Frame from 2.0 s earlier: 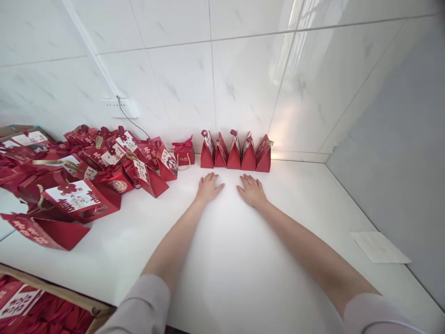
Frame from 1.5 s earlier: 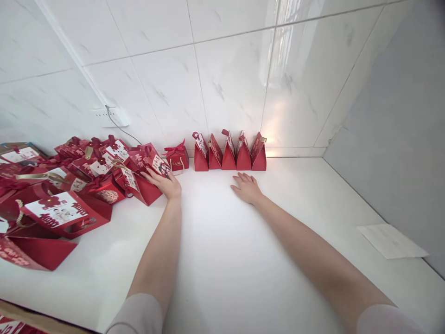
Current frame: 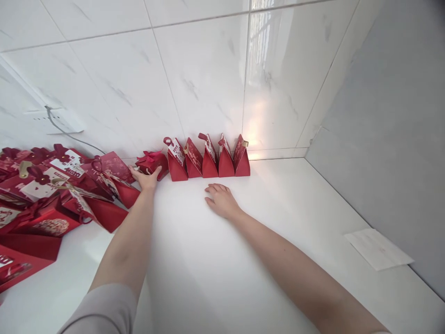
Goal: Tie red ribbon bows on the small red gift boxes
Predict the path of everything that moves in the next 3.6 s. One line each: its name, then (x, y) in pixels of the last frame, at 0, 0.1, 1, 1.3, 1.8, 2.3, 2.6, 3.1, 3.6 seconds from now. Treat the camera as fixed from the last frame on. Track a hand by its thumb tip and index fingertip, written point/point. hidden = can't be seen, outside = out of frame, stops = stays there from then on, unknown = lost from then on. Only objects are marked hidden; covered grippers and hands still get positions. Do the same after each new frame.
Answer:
small red gift box with rope handles: (150, 167) (151, 167) (151, 196) (214, 224) (217, 227) (218, 225) (218, 224) (220, 230) (220, 265)
red satin ribbon: (146, 160) (146, 160) (144, 192) (209, 215) (216, 213) (217, 212) (216, 212) (219, 219) (219, 222)
right hand: (208, 199)/(206, 191) (208, 199)/(206, 191) (218, 221)/(217, 207) (241, 214)/(237, 197) (235, 224)/(224, 214) (235, 219)/(226, 216) (234, 218)/(226, 216) (251, 212)/(236, 212) (242, 209)/(239, 205)

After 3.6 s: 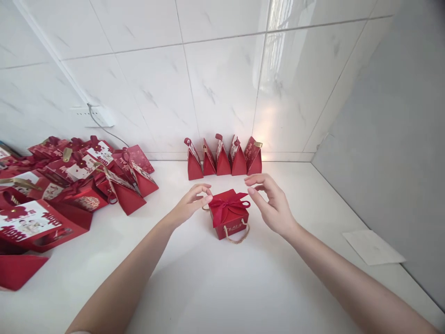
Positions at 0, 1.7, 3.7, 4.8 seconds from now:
red satin ribbon: (228, 205) (228, 225) (235, 222) (233, 228)
left hand: (212, 196)/(212, 197) (213, 215)/(203, 227) unknown
right hand: (249, 191)/(247, 190) (250, 251)/(244, 269) (299, 227)/(307, 228) (250, 237)/(257, 236)

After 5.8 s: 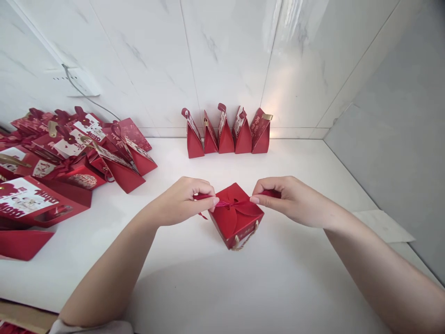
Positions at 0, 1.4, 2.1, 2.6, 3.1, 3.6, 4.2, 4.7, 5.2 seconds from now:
small red gift box with rope handles: (236, 215) (230, 224) (234, 220) (233, 219) (233, 220) (233, 218) stops
red satin ribbon: (233, 204) (234, 216) (234, 215) (233, 213) (233, 214) (234, 211) (235, 211) (238, 206) (231, 206)
left hand: (217, 200)/(210, 214) (227, 213)/(208, 219) (213, 219)/(205, 222) (218, 210)/(204, 219) (211, 219)/(200, 220) (207, 218)/(204, 217) (232, 207)/(231, 213) (235, 212)/(235, 210) (236, 216)/(237, 208)
right hand: (253, 197)/(259, 209) (249, 217)/(268, 232) (256, 215)/(270, 230) (255, 215)/(269, 230) (257, 215)/(274, 226) (255, 216)/(269, 225) (257, 216)/(265, 225) (249, 208)/(241, 211) (238, 207)/(228, 209)

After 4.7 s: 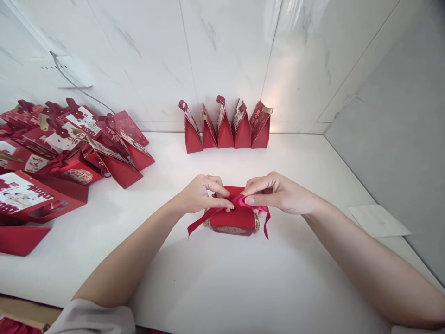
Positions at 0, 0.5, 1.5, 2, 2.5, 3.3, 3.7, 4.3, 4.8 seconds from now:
left hand: (233, 207)/(234, 205) (235, 212)/(235, 204) (237, 202)/(237, 204) (234, 201)/(238, 202) (234, 205)/(236, 204) (234, 209)/(238, 202) (232, 207)/(236, 203) (202, 222)/(201, 222) (218, 198)/(206, 204)
right hand: (248, 203)/(240, 206) (237, 202)/(227, 204) (241, 196)/(240, 200) (247, 195)/(246, 198) (236, 200)/(238, 198) (237, 204)/(240, 207) (236, 210)/(240, 210) (262, 200)/(274, 215) (249, 202)/(260, 216)

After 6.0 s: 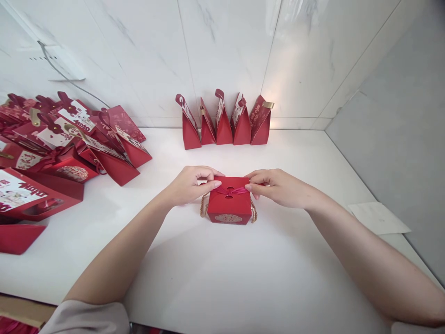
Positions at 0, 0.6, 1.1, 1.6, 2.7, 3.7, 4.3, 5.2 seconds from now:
left hand: (222, 184)/(210, 192) (208, 194)/(201, 196) (201, 205)/(200, 210) (222, 201)/(221, 205) (229, 205)/(233, 199) (230, 208)/(232, 198) (230, 198)/(230, 198) (227, 194)/(221, 199)
right hand: (246, 186)/(256, 200) (250, 189)/(259, 204) (250, 190)/(258, 204) (245, 191)/(249, 201) (237, 198)/(219, 188) (236, 196)/(246, 201) (234, 191)/(235, 198) (236, 189)/(234, 195)

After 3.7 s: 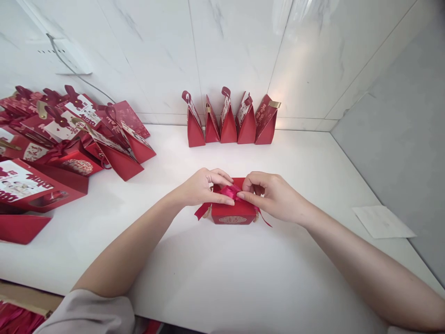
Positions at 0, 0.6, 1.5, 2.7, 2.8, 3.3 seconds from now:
left hand: (235, 205)/(236, 196) (235, 196)/(235, 196) (233, 191)/(226, 196) (232, 195)/(232, 204) (232, 195)/(232, 204) (231, 187)/(220, 197)
right hand: (241, 193)/(250, 199) (239, 189)/(239, 195) (241, 187)/(239, 193) (238, 186)/(238, 191) (239, 184)/(238, 191) (236, 192)/(236, 195)

